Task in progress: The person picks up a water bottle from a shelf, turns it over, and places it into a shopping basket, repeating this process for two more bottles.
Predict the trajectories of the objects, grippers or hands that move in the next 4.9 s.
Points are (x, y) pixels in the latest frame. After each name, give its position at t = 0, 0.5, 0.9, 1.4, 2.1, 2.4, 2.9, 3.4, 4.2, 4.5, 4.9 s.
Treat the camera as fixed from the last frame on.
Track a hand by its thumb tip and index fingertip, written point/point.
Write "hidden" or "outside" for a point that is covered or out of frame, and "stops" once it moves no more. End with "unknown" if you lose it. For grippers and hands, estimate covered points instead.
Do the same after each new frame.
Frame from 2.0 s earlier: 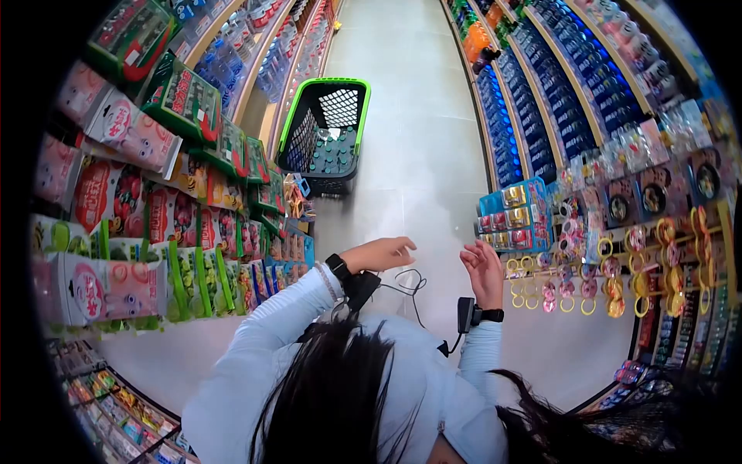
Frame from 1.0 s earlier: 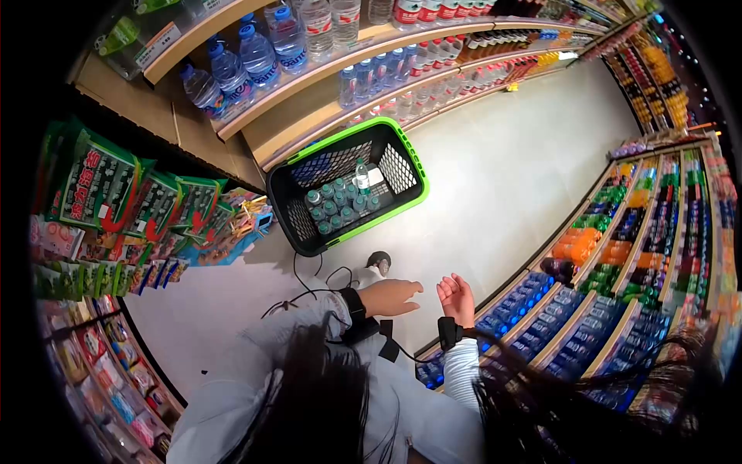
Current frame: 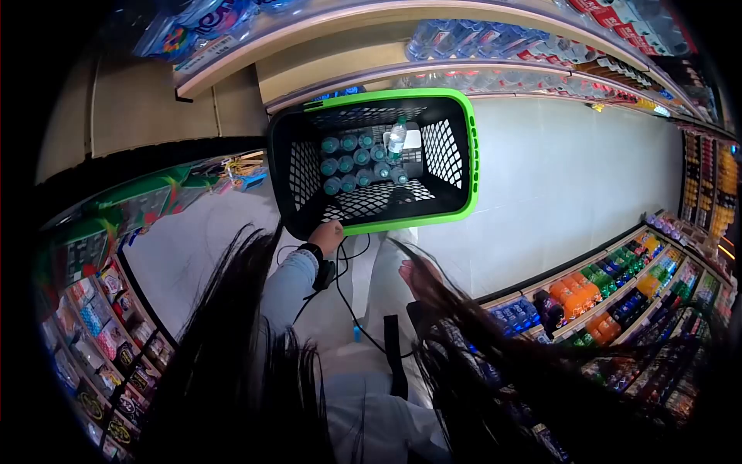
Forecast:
green-capped water bottle: (399, 175) (399, 175) (399, 175) (399, 175) (400, 177) (404, 176) (390, 198) (370, 219) (350, 210) (338, 209) (331, 199)
left hand: (342, 233)/(340, 231) (376, 214)/(375, 213) (377, 206)/(376, 210) (377, 202)/(377, 207) (380, 204)/(378, 207) (388, 208)/(385, 208) (385, 212)/(384, 176) (378, 234)/(364, 201) (339, 232)/(368, 186) (338, 231)/(348, 193) (339, 207)/(326, 185)
right hand: (414, 261)/(406, 258) (441, 204)/(433, 203) (404, 162)/(396, 168) (402, 179)/(400, 185) (405, 176)/(406, 182) (406, 178)/(405, 183) (403, 218)/(414, 217) (389, 234)/(401, 224) (372, 287)/(341, 255) (355, 283)/(329, 249) (336, 267)/(339, 222)

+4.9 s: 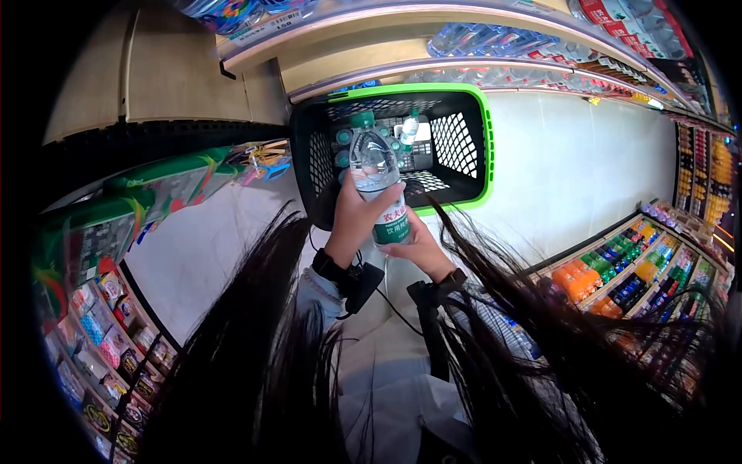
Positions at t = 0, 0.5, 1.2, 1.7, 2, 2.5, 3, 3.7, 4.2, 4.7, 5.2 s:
green-capped water bottle: (380, 183) (380, 193) (370, 169) (327, 76) (330, 46) (319, 49) (312, 51) (292, 63) stops
left hand: (398, 188)/(380, 169) (372, 192)/(380, 167) (385, 173)/(368, 153) (344, 77)/(313, 65) (336, 43)/(306, 31) (320, 45)/(300, 30) (319, 50)/(290, 39) (301, 67)/(279, 58) (365, 124)/(338, 115) (417, 128)/(401, 117) (418, 130)/(409, 122)
right hand: (385, 249)/(386, 206) (412, 246)/(375, 233) (404, 197)/(399, 178) (409, 208)/(404, 202) (426, 218)/(419, 213) (432, 208)/(424, 202) (432, 206)/(425, 201) (428, 207)/(420, 202) (453, 212)/(446, 206) (460, 171)/(454, 170) (454, 188)/(449, 186)

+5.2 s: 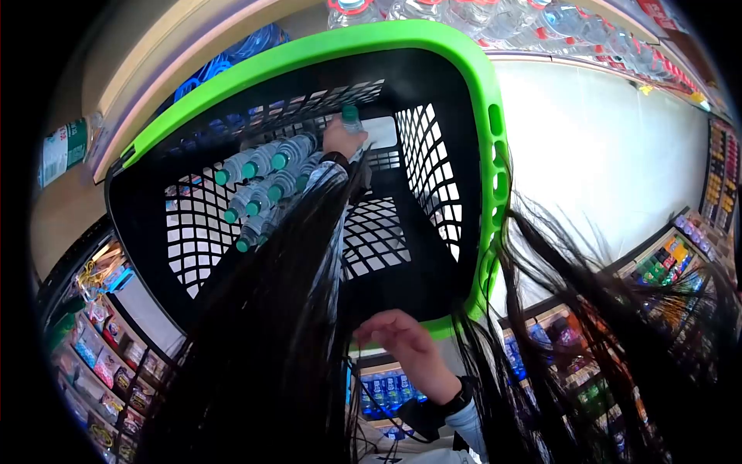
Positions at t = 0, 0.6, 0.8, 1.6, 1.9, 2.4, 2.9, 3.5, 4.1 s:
green-capped water bottle: (351, 130) (330, 263) (352, 347) (244, 455) (260, 457) outside outside (319, 451) (342, 324)
left hand: (364, 135)/(348, 121) (346, 323)/(323, 273) outside/(351, 463) unknown
right hand: (378, 333)/(367, 326) (401, 340)/(386, 324) (407, 340)/(349, 341) outside outside/(258, 444) outside outside outside (324, 425)/(324, 356)

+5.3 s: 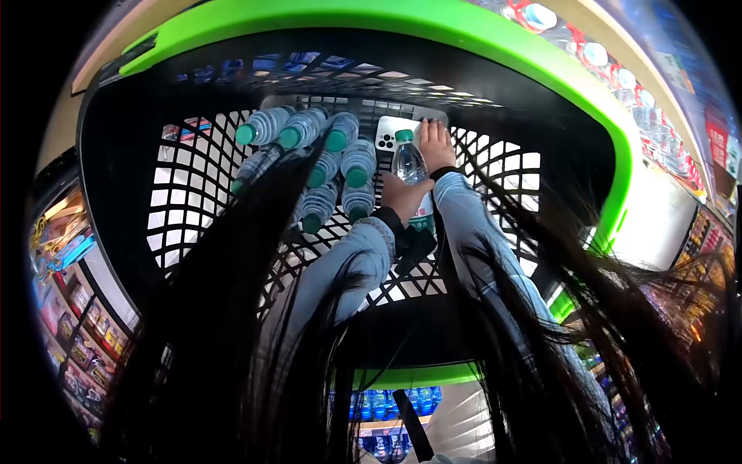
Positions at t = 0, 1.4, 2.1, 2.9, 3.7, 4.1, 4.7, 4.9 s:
green-capped water bottle: (412, 181) (424, 205) (372, 224) (320, 425) (273, 432) (286, 404) outside outside
white smartphone: (403, 132) (441, 128) (446, 132) stops
left hand: (435, 181)/(410, 177) (434, 199)/(420, 191) (416, 248)/(416, 228) unknown
right hand: (424, 139)/(426, 119) (451, 136)/(454, 123) (420, 227)/(388, 227) outside outside outside unknown

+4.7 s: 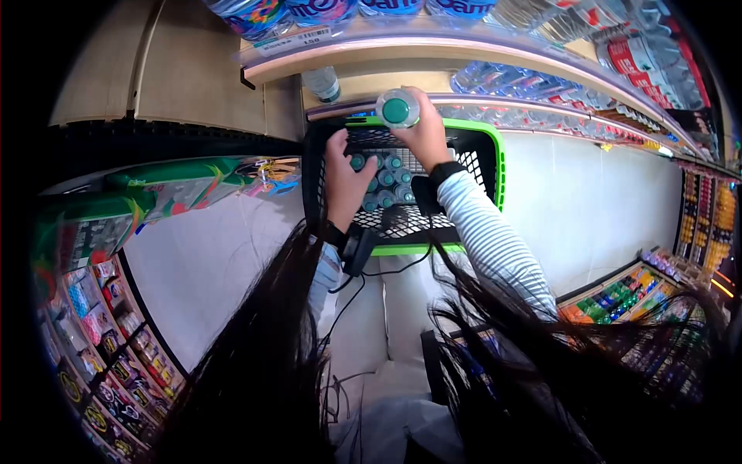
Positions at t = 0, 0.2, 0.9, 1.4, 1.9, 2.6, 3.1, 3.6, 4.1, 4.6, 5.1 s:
green-capped water bottle: (398, 109) (380, 80) (355, 76) stops
green-capped water bottle: (405, 195) (405, 195) (405, 195) (405, 195) (405, 195) (401, 191) (404, 193) (426, 204) (431, 404) outside outside
left hand: (374, 159)/(346, 131) (344, 117)/(312, 100) (333, 76)/(319, 72) (328, 83)/(317, 75) (384, 199)/(378, 194) (393, 226)/(393, 224) (395, 237)/(397, 236) (400, 278)/(396, 265) (430, 385)/(421, 372) outside outside
right hand: (394, 127)/(406, 92) (384, 98)/(391, 66) (349, 91)/(357, 75) (351, 95)/(355, 75) (414, 171)/(414, 170) (394, 201)/(410, 192) (407, 191)/(415, 191) (438, 221)/(442, 204) (445, 453)/(454, 446) outside outside

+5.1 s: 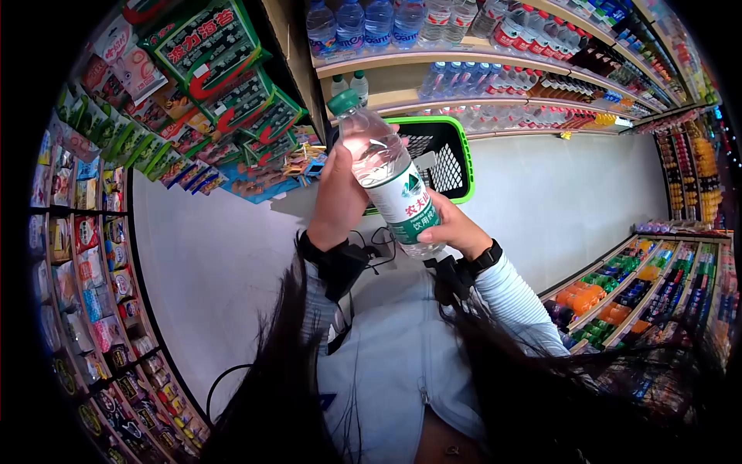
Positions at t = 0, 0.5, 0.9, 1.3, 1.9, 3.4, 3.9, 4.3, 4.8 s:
green-capped water bottle: (390, 177) (382, 190) (441, 169) (567, 195) (604, 195) (598, 207) (528, 159) (439, 106) (389, 80)
left hand: (337, 142)/(373, 117) (345, 140)/(362, 138) (391, 120)/(401, 114) (516, 137)/(515, 141) (580, 155)/(573, 158) (592, 202)/(583, 183) (525, 169)/(518, 164) (451, 122)/(443, 116) (398, 103)/(381, 95)
right hand: (417, 240)/(397, 188) (408, 243)/(400, 198) (435, 232)/(430, 188) (540, 241)/(502, 213) (553, 237)/(547, 194) (555, 247)/(538, 211) (505, 207)/(491, 170) (433, 145)/(425, 129) (389, 99)/(393, 80)

